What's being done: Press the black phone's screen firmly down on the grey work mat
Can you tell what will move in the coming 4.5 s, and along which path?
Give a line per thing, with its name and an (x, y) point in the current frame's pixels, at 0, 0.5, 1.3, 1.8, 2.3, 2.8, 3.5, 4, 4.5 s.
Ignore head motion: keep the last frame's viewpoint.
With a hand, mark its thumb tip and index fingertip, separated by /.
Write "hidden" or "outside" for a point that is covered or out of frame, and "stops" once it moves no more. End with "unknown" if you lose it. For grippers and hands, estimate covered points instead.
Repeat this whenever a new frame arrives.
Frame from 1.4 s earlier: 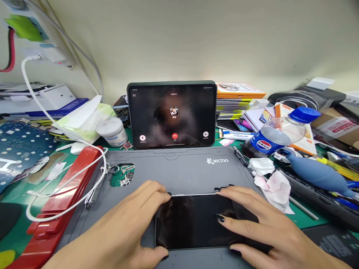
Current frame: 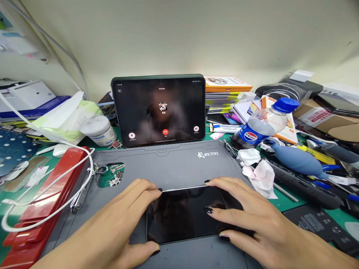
left hand: (148, 233)/(162, 205) (148, 228)/(165, 201) (149, 225)/(165, 199) (148, 228)/(164, 200) (149, 227)/(163, 199) (147, 227)/(164, 195) (148, 227)/(163, 198) (144, 231)/(161, 200) (145, 229)/(163, 199)
right hand: (229, 216)/(212, 211) (227, 218)/(212, 210) (227, 219)/(213, 210) (226, 218)/(211, 208) (223, 220)/(213, 210) (222, 216)/(214, 212) (223, 218)/(216, 216) (225, 215)/(215, 214) (223, 215)/(214, 214)

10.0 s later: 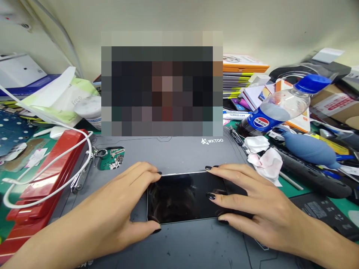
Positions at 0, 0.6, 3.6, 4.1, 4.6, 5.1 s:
left hand: (151, 211)/(161, 184) (151, 209)/(162, 185) (153, 214)/(161, 181) (148, 221)/(155, 189) (151, 239)/(150, 205) (150, 235)/(148, 205)
right hand: (223, 204)/(214, 199) (223, 203)/(215, 200) (220, 208)/(210, 191) (219, 209)/(210, 197) (220, 210)/(214, 199) (221, 213)/(215, 200)

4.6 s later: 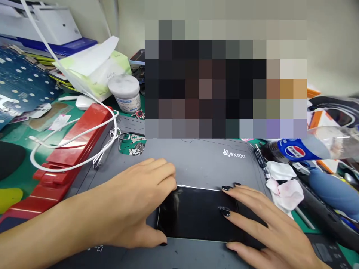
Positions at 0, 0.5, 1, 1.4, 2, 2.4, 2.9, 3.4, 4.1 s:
left hand: (159, 235)/(164, 203) (158, 231)/(163, 203) (161, 231)/(168, 200) (156, 239)/(165, 202) (154, 229)/(168, 198) (160, 235)/(169, 199) (157, 234)/(166, 201) (158, 230)/(168, 199) (152, 240)/(168, 197)
right hand: (233, 229)/(229, 217) (233, 232)/(229, 217) (232, 230)/(226, 217) (231, 233)/(223, 219) (237, 233)/(227, 219) (242, 233)/(229, 222) (233, 240)/(225, 219) (242, 233)/(227, 221) (240, 231)/(227, 220)

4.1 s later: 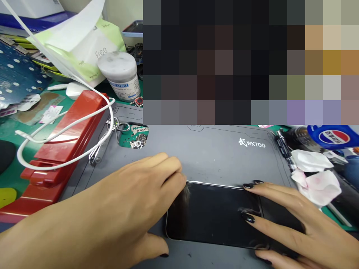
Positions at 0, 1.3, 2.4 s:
left hand: (162, 241)/(178, 194) (176, 227)/(167, 199) (159, 222)/(172, 194)
right hand: (263, 231)/(247, 219) (264, 235)/(247, 221) (266, 245)/(252, 225)

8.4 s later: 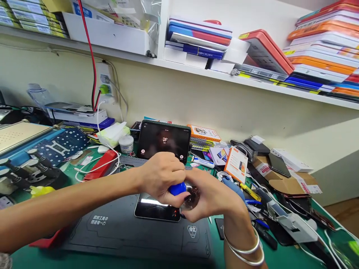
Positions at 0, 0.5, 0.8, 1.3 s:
Pepsi bottle with blue cap: (186, 195) (184, 175) stops
left hand: (189, 197)/(173, 185) (187, 167)/(175, 161) (182, 156)/(171, 162) (172, 162)/(182, 163)
right hand: (184, 210)/(179, 192) (170, 176)/(178, 171) (170, 173)/(177, 169) (175, 182)/(179, 168)

